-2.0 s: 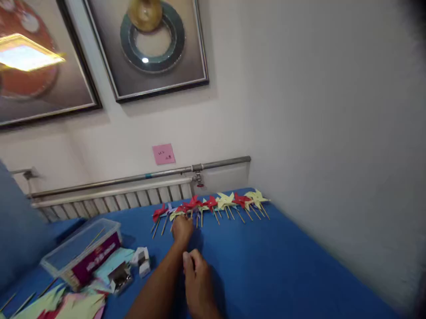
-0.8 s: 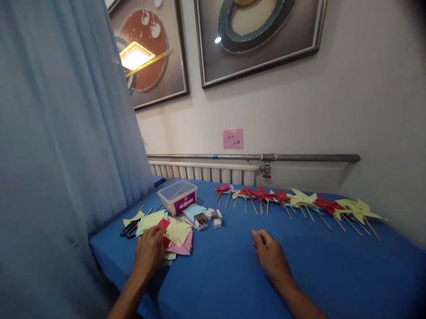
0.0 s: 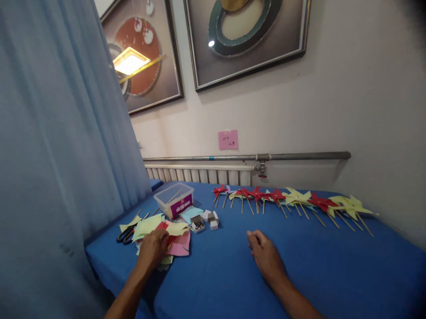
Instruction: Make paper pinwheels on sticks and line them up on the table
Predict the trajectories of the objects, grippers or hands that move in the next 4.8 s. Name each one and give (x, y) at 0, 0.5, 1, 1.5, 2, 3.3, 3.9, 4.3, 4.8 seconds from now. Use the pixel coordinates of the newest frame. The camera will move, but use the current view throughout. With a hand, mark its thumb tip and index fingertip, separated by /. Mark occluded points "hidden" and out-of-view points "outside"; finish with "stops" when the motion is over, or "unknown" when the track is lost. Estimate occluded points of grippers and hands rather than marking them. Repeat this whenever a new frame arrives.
pale yellow paper square (pinwheel head): (176, 229) (223, 216) (250, 234) (248, 237) (251, 238) (242, 241) (236, 232) stops
left hand: (165, 235)/(169, 239) (220, 217)/(217, 217) (242, 228)/(237, 232) (237, 226)/(238, 229) (238, 229)/(243, 236) (244, 237)/(239, 238) (238, 229)/(234, 231) (236, 228)/(231, 229) (239, 228)/(235, 231)
right hand: (247, 230)/(250, 244) (248, 225)/(236, 230) (253, 225)/(248, 226) (248, 229)/(244, 229) (250, 226)/(245, 230) (242, 235)/(238, 234) (245, 234)/(246, 217) (243, 250)/(236, 229) (243, 237)/(241, 240)

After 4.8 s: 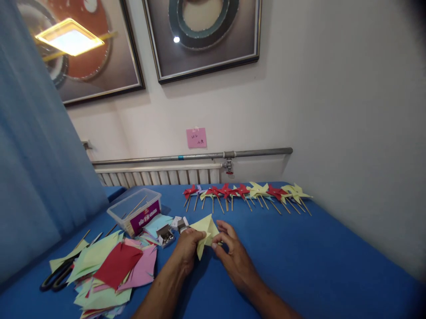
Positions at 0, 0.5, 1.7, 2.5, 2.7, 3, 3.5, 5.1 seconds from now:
pale yellow paper square (pinwheel head): (206, 234) (210, 236) (210, 241) (209, 241) (210, 239) (210, 235) (208, 236) (217, 241)
left hand: (209, 233)/(205, 237) (214, 238)/(209, 239) (215, 239)/(208, 242) (215, 233)/(210, 240) (213, 236)/(208, 241) (208, 231)/(204, 235) (205, 232)/(201, 237) (218, 237)/(213, 241)
right hand: (214, 242)/(211, 245) (216, 241)/(219, 248) (220, 234)/(215, 237) (218, 239)/(210, 238) (219, 236)/(212, 236) (224, 235)/(216, 222) (221, 241)/(213, 235) (213, 235)/(212, 235)

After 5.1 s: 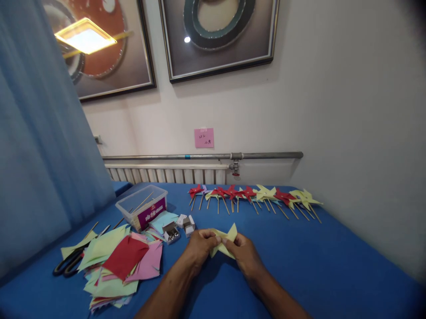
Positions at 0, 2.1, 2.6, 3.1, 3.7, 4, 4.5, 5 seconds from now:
left hand: (224, 238)/(219, 241) (220, 235)/(214, 241) (225, 235)/(218, 240) (221, 232)/(219, 243) (223, 235)/(220, 246) (224, 235)/(218, 243) (218, 231)/(215, 243) (218, 230)/(216, 244)
right hand: (219, 235)/(218, 235) (219, 233)/(218, 239) (220, 233)/(221, 238) (219, 236)/(220, 236) (219, 238)/(221, 237) (219, 236)/(221, 238) (220, 235)/(223, 241) (220, 238)/(223, 242)

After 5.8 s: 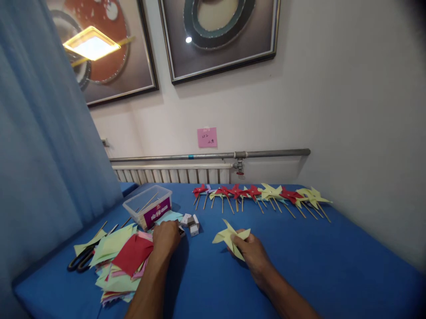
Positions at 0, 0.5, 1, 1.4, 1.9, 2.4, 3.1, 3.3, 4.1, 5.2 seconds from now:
small metal pin: hidden hidden hidden (214, 234) (217, 233) (204, 254) (203, 254) (206, 250) (220, 232) hidden
left hand: (175, 228)/(176, 230) (175, 230)/(174, 231) (185, 227)/(188, 229) (214, 233)/(212, 236) (215, 231)/(214, 236) (197, 254)/(203, 256) (197, 252)/(205, 255) (198, 252)/(205, 255) (222, 236)/(223, 238) (220, 240)/(222, 243)

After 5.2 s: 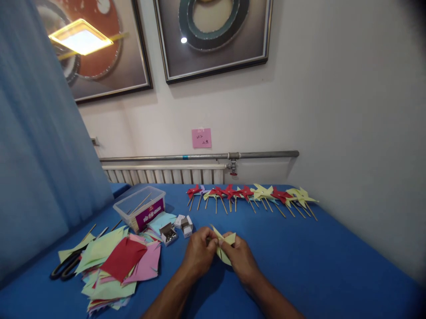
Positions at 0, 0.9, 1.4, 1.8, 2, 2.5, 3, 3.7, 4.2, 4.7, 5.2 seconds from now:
pale yellow paper square (pinwheel head): (224, 244) (223, 241) (223, 243) (221, 238) (220, 240) (222, 242) (221, 241) (227, 237) stops
thin wooden stick: hidden hidden hidden hidden hidden hidden (144, 200) (213, 243) stops
left hand: (214, 240)/(216, 243) (213, 239)/(213, 236) (219, 241)/(214, 227) (179, 207)/(179, 203) (149, 194)/(150, 195) unknown
right hand: (217, 238)/(220, 243) (216, 237)/(220, 236) (215, 238)/(218, 240) (218, 236)/(221, 234) (218, 236)/(221, 236) (219, 236)/(222, 237) (217, 237)/(221, 235) (221, 234)/(226, 232) (223, 231)/(227, 231) stops

